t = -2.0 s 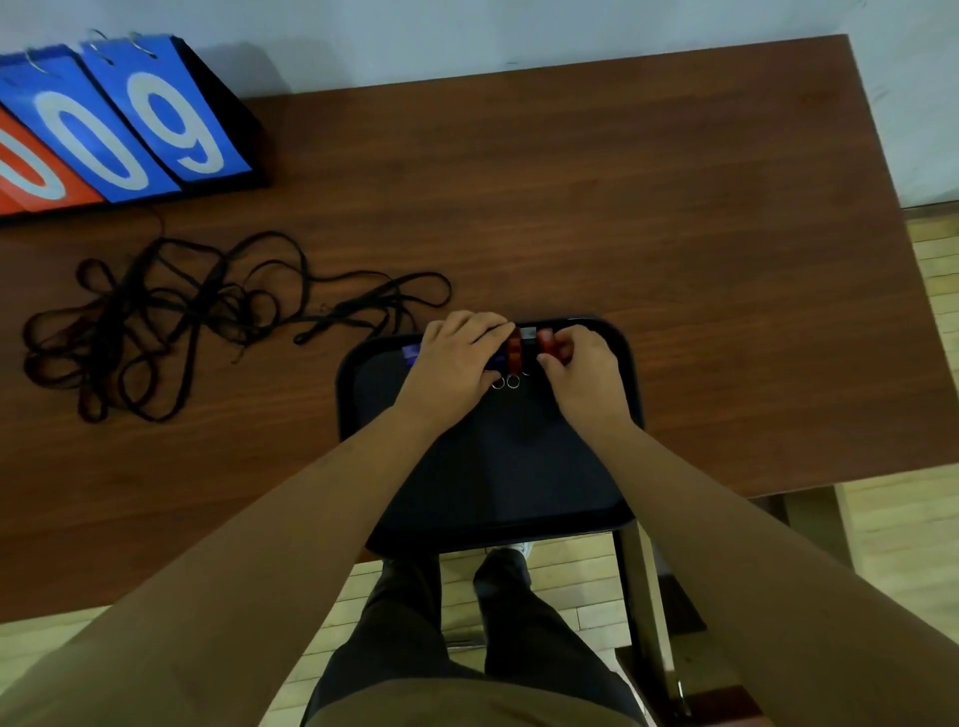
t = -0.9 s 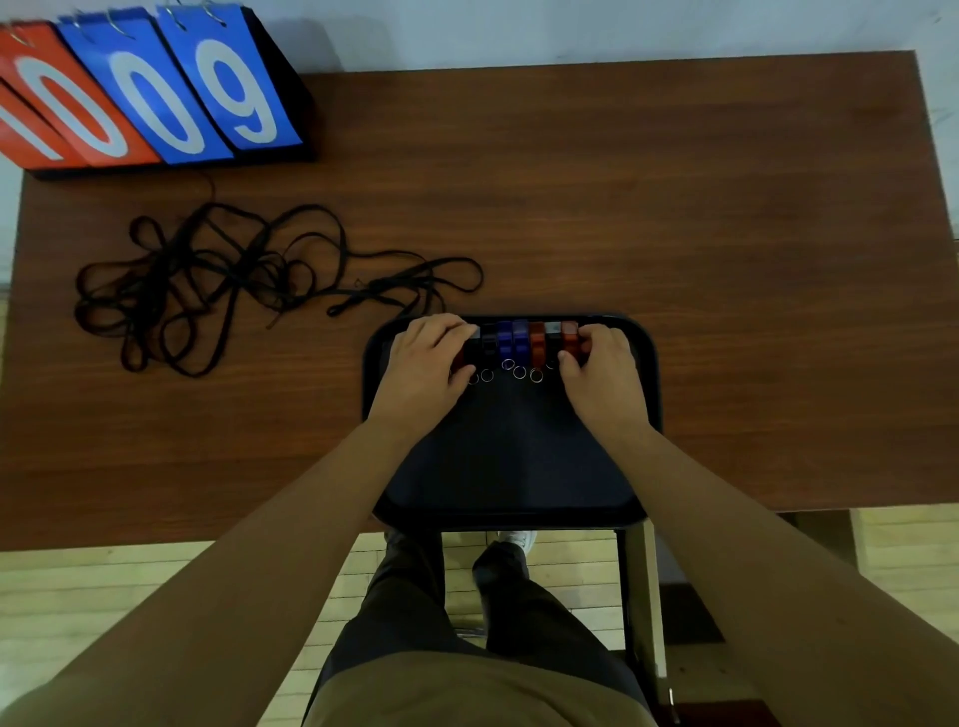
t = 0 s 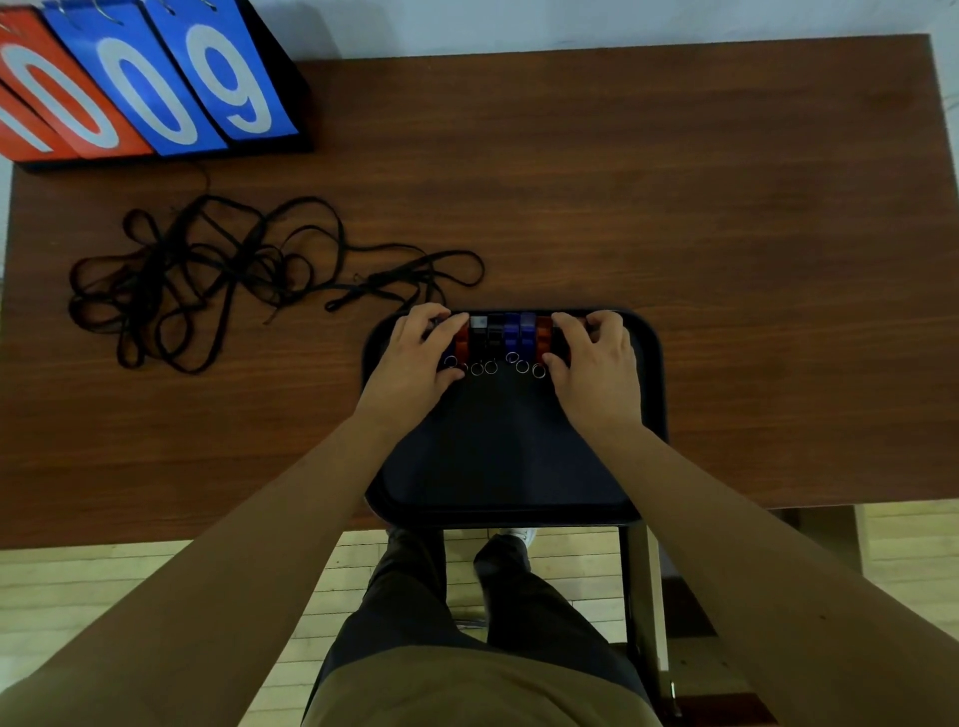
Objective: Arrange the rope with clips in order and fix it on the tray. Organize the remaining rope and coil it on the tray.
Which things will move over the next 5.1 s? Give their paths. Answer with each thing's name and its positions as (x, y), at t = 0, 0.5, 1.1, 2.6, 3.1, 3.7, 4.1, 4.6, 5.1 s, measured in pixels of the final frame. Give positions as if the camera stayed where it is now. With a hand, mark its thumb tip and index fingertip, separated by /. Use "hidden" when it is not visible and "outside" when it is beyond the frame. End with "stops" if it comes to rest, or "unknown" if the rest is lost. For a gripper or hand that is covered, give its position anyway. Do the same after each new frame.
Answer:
black lanyard cord: (396, 277) (396, 277) (396, 277) (396, 277) (396, 277) (391, 234) (333, 103) (337, 7) outside
left hand: (457, 375)/(456, 316) (457, 367)/(458, 311) (456, 368)/(449, 315) (417, 371)/(410, 337) (339, 271)/(345, 265) (346, 254)/(341, 237) (305, 145)/(322, 176) outside/(236, 13) unknown
right hand: (550, 355)/(562, 314) (533, 352)/(531, 311) (561, 357)/(577, 314) (582, 347)/(597, 312) (455, 260)/(462, 230) (425, 193)/(421, 198) (359, 42)/(357, 56) (445, 36)/(433, 41) outside

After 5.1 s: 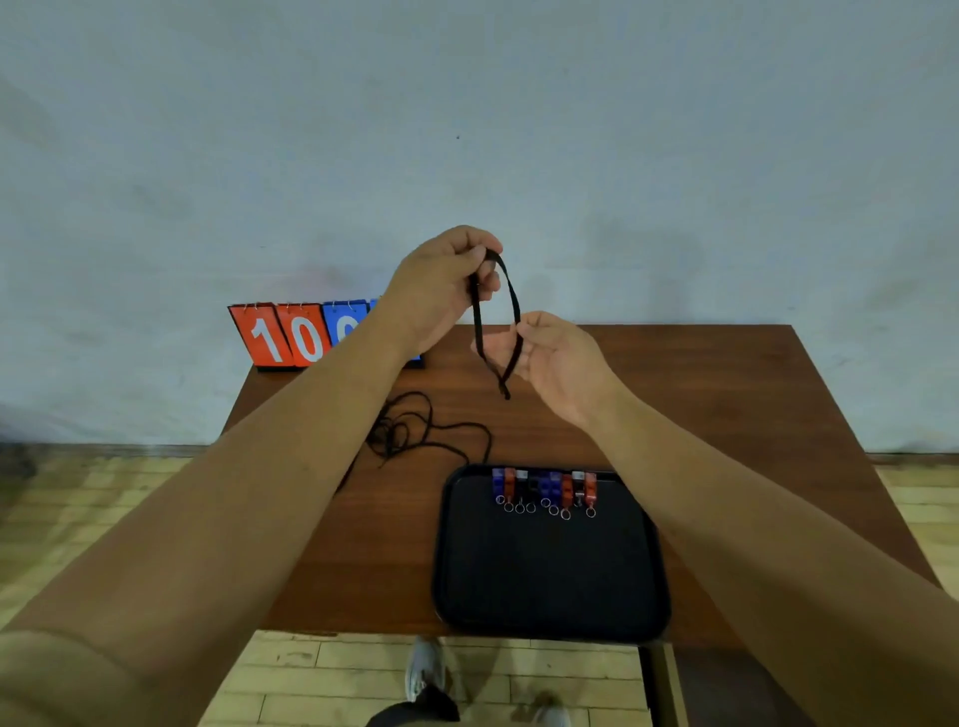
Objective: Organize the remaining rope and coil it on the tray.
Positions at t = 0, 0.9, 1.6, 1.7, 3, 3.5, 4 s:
black lanyard cord: (502, 307) (533, 426) (541, 512) (542, 522) stops
black lanyard cord: (450, 430) (450, 430) (450, 430) (450, 430) (450, 430) (454, 418) (449, 404)
left hand: (478, 258)/(499, 259) (453, 405)/(463, 404) (432, 515)/(429, 515) (432, 520)/(431, 520) (404, 453)/(409, 450) (434, 449)/(432, 439) (422, 400)/(419, 403)
right hand: (518, 331)/(515, 334) (609, 444)/(600, 456) (653, 513)/(643, 511) (655, 519)/(644, 514) (539, 443)/(538, 432) (483, 441)/(494, 428) (488, 389)/(487, 390)

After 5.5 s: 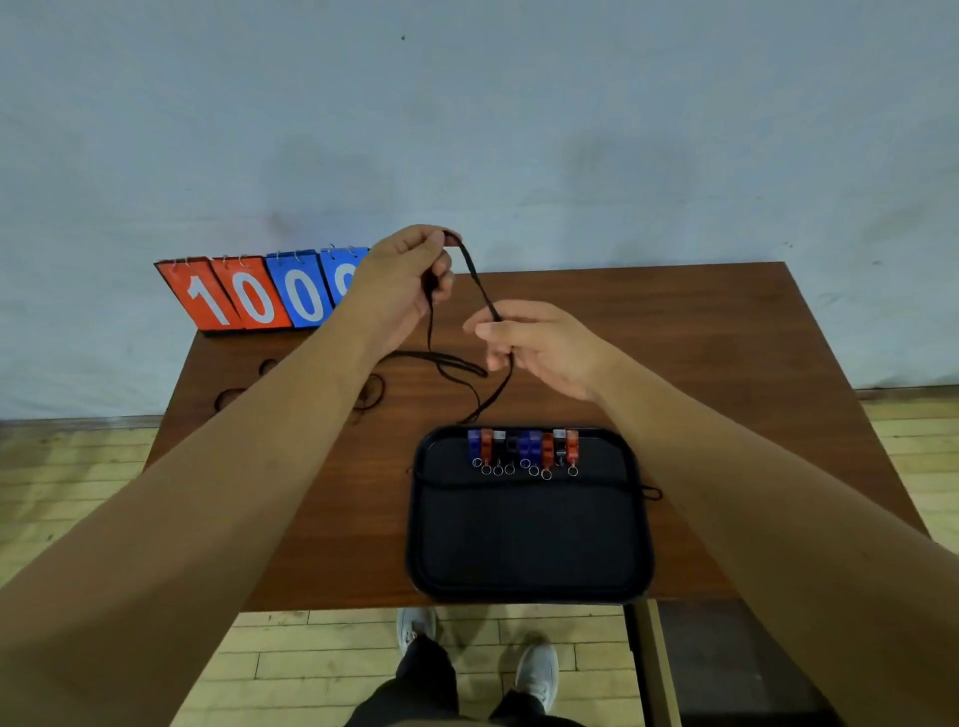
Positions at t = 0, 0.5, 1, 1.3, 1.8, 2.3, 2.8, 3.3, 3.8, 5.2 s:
black lanyard cord: (477, 285) (483, 286) (560, 339) (577, 359) (554, 389) (530, 480) (524, 499) (522, 492) stops
black lanyard cord: (427, 357) (427, 357) (427, 357) (427, 357) (427, 357) (427, 357) (427, 357) (427, 357) (427, 357) (363, 311)
left hand: (438, 242)/(458, 248) (407, 245)/(415, 251) (506, 372)/(522, 384) (497, 359)/(524, 353) (528, 350)/(523, 368) (444, 468)/(442, 477) (422, 499)/(425, 498) (420, 491)/(419, 486) (402, 468)/(398, 462) (367, 340)/(364, 342)
right hand: (478, 333)/(465, 329) (513, 302)/(504, 320) (624, 277)/(610, 277) (653, 362)/(658, 359) (570, 391)/(554, 424) (622, 479)/(610, 484) (629, 499)/(627, 501) (633, 491)/(631, 485) (609, 469)/(616, 455) (455, 343)/(453, 347)

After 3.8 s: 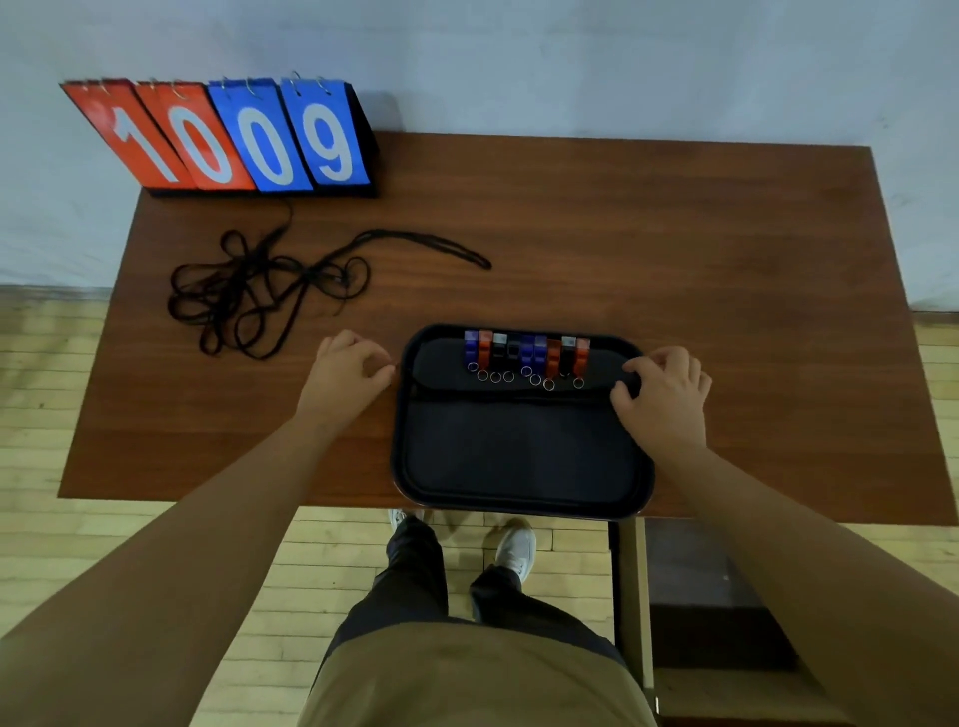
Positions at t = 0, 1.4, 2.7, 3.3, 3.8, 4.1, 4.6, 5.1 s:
black lanyard cord: (387, 234) (331, 166) (503, 250) (522, 409) stops
left hand: (388, 369)/(384, 362) (346, 213)/(342, 216) (440, 238)/(440, 250) (434, 392)/(439, 391) (432, 407)/(434, 404) (427, 404)/(427, 400) (412, 401)/(413, 389) (336, 336)/(341, 330)
right hand: (622, 385)/(631, 370) (455, 224)/(453, 228) (543, 248)/(537, 262) (605, 406)/(598, 397) (611, 422)/(612, 421) (613, 417)/(610, 413) (620, 415)/(618, 407) (519, 327)/(526, 310)

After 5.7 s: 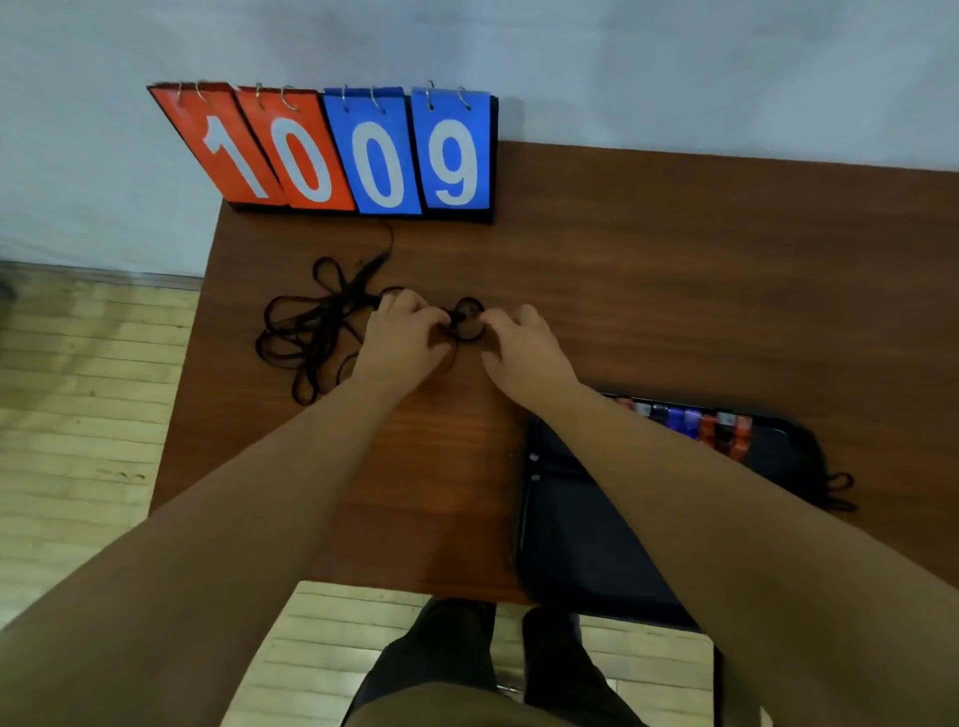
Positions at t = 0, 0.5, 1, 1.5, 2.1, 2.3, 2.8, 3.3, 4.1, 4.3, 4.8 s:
black lanyard cord: (456, 318) (483, 301) (595, 233) (665, 193) (742, 268) (743, 310) (709, 216) (701, 242) (781, 246) (734, 226) (530, 306)
black lanyard cord: hidden hidden hidden (551, 299) (609, 316) (625, 323) (645, 329) (737, 372) (762, 369) (828, 346) (868, 326)
left hand: (444, 340)/(443, 314) (463, 299)/(463, 300) (476, 247)/(472, 261) (587, 202)/(528, 155) (692, 232)/(716, 245) (740, 236)/(765, 226) (577, 136)/(592, 135) (513, 204)/(536, 201) (732, 246)/(727, 288) (620, 206)/(627, 248) (529, 243)/(545, 270)
right hand: (488, 352)/(485, 319) (503, 303)/(505, 302) (727, 235)/(715, 236) (750, 242)/(736, 242) (795, 271)/(782, 281) (788, 287)/(796, 214) (791, 277)/(781, 317) (866, 279)/(848, 283) (837, 265)/(820, 269) (867, 258)/(837, 262) (949, 236)/(904, 265)

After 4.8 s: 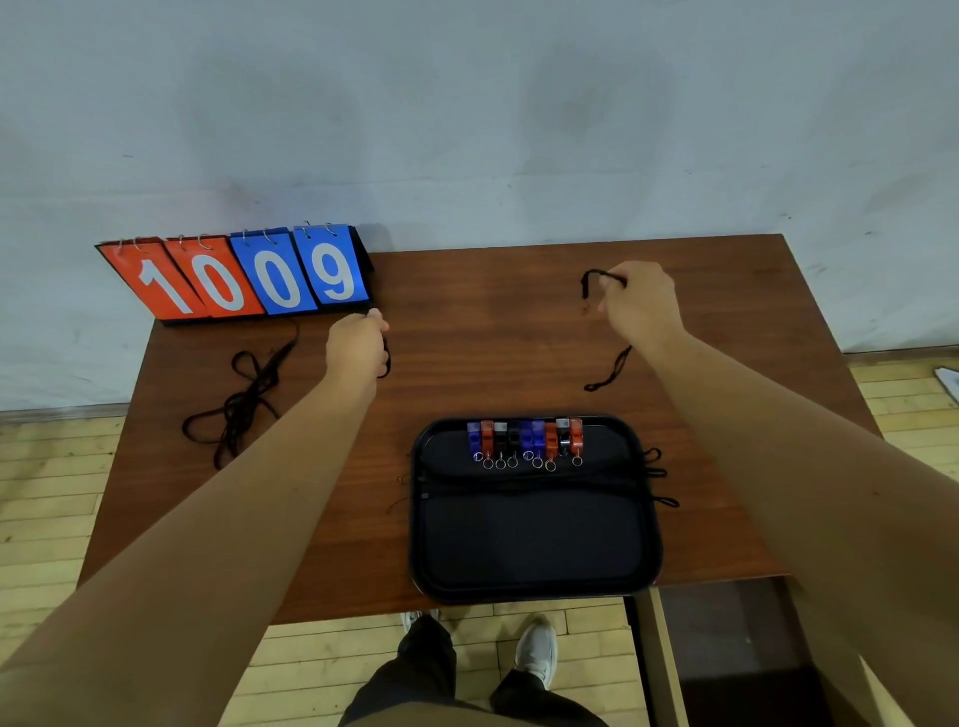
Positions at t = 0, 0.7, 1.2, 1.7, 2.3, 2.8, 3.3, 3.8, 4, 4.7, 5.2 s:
black lanyard cord: (385, 355) (534, 340) (528, 332) (529, 454) (520, 496) (530, 499) stops
black lanyard cord: (619, 337) (548, 380) (548, 380) (548, 380) (548, 380) (548, 380) (548, 380) (548, 380) (548, 373) (554, 316) (563, 329)
left hand: (375, 313)/(387, 328) (524, 306)/(527, 315) (497, 291)/(500, 343) (442, 457)/(461, 451) (431, 508)/(431, 501) (437, 497)/(435, 493) (436, 474)/(427, 475) (506, 371)/(510, 368) (524, 386)/(540, 369) (514, 323)/(518, 325) (440, 330)/(431, 349)
right hand: (610, 274)/(598, 294) (567, 305)/(542, 300) (563, 337)/(549, 361) (604, 462)/(593, 462) (620, 510)/(603, 492) (631, 500)/(630, 498) (632, 491)/(631, 474) (598, 396)/(592, 379) (588, 402)/(575, 383) (596, 328)/(595, 322) (689, 326)/(679, 322)

